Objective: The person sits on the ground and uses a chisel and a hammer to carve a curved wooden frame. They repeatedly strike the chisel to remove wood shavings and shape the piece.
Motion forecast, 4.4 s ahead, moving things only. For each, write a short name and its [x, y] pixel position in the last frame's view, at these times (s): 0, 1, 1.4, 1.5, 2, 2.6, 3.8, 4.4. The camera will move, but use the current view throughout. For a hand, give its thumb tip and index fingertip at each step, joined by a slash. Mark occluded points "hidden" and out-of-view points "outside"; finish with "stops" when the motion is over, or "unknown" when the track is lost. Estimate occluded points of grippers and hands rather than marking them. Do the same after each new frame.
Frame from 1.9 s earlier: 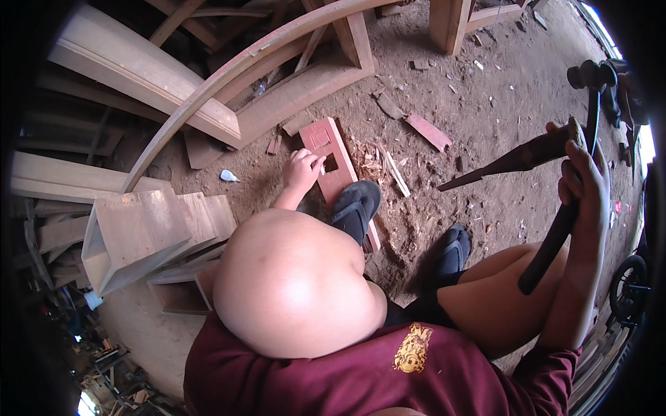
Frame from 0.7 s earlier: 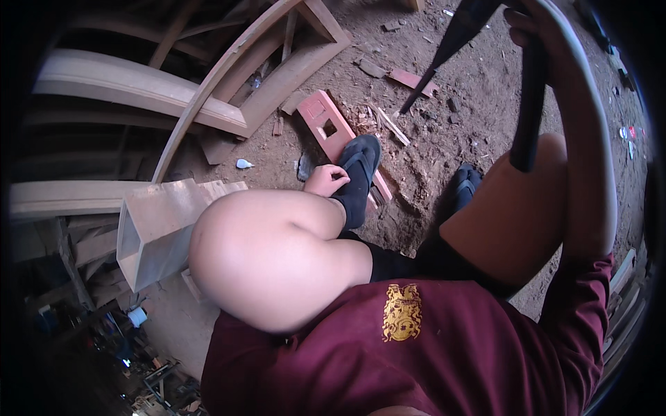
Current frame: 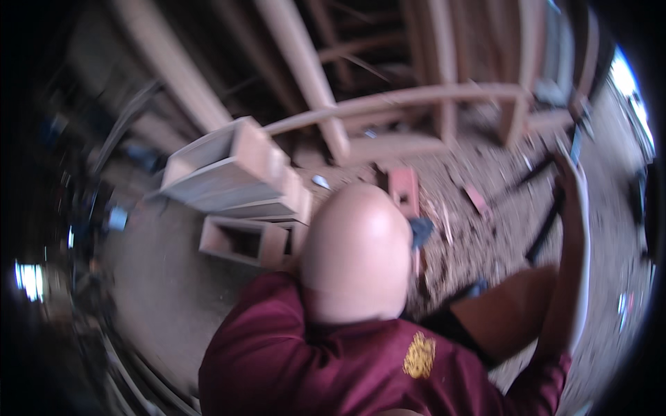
black claw hammer: [557, 203] [564, 177] [565, 184] [564, 184] [539, 171] [509, 156] [321, 91] [345, 98]
chisel with worn wooden handle: [520, 184] [527, 178] [525, 184] [526, 184] [503, 175] [460, 160] [337, 120] [353, 127]
left hand: [379, 234]/[373, 236] [346, 229]/[345, 237] [350, 225]/[350, 234] [351, 226]/[351, 235] [294, 174]/[301, 175] [496, 171]/[502, 140] [325, 63]/[338, 69] [352, 64]/[366, 72]
right hand: [562, 152]/[557, 150] [561, 140]/[554, 142] [561, 143]/[554, 146] [561, 142]/[556, 146] [528, 129]/[528, 132] [534, 101]/[507, 95] [477, 328]/[459, 330] [470, 328]/[457, 327]

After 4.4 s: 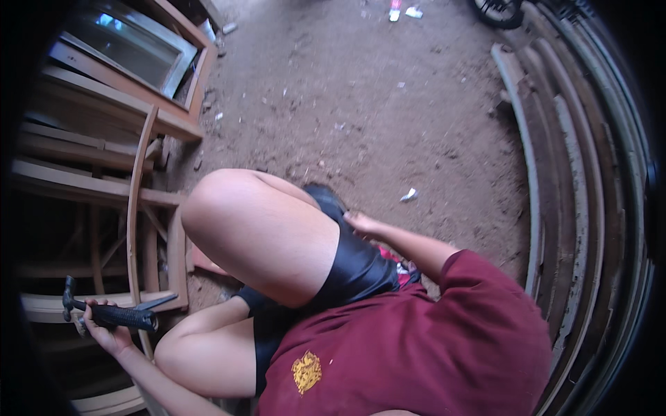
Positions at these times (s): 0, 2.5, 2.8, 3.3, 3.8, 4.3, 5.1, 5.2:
black claw hammer: [106, 314] [105, 278] [101, 290] [111, 298] [117, 316] [117, 309] [133, 198] [145, 193]
chisel with worn wooden handle: [125, 314] [131, 248] [132, 253] [131, 254] [134, 267] [130, 260] [136, 213] [149, 203]
left hand: [85, 303]/[91, 293] [130, 284]/[134, 277] [139, 290]/[144, 282] [147, 302]/[152, 294] [150, 310]/[157, 302] [111, 282]/[120, 276] [121, 188]/[124, 180] [138, 183]/[141, 176]
right hand: [348, 212]/[351, 222] [317, 192]/[311, 190] [319, 191]/[315, 188] [312, 186]/[308, 186] [313, 185]/[319, 182] [312, 189]/[306, 188] [140, 218]/[141, 199] [154, 214]/[151, 197]

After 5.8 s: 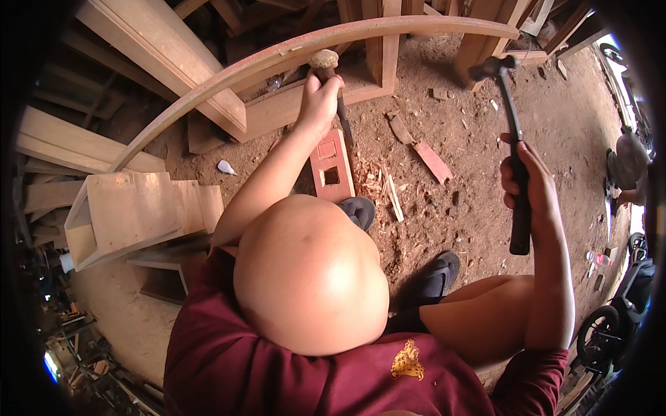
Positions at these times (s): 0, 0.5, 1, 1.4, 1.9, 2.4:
black claw hammer: [516, 151] [550, 182] [543, 181] [537, 181] [538, 180] [501, 187]
chisel with worn wooden handle: [336, 96] [304, 113] [317, 117] [318, 119] [320, 119] [328, 115]
left hand: [343, 77]/[338, 67] [316, 84]/[311, 91] [326, 98]/[322, 102] [329, 103]/[328, 108] [332, 104]/[330, 109] [345, 102]/[340, 113]
right hand: [522, 147]/[505, 140] [550, 167]/[547, 168] [541, 171]/[537, 174] [535, 174]/[528, 175] [539, 171]/[527, 173] [489, 169]/[485, 169]

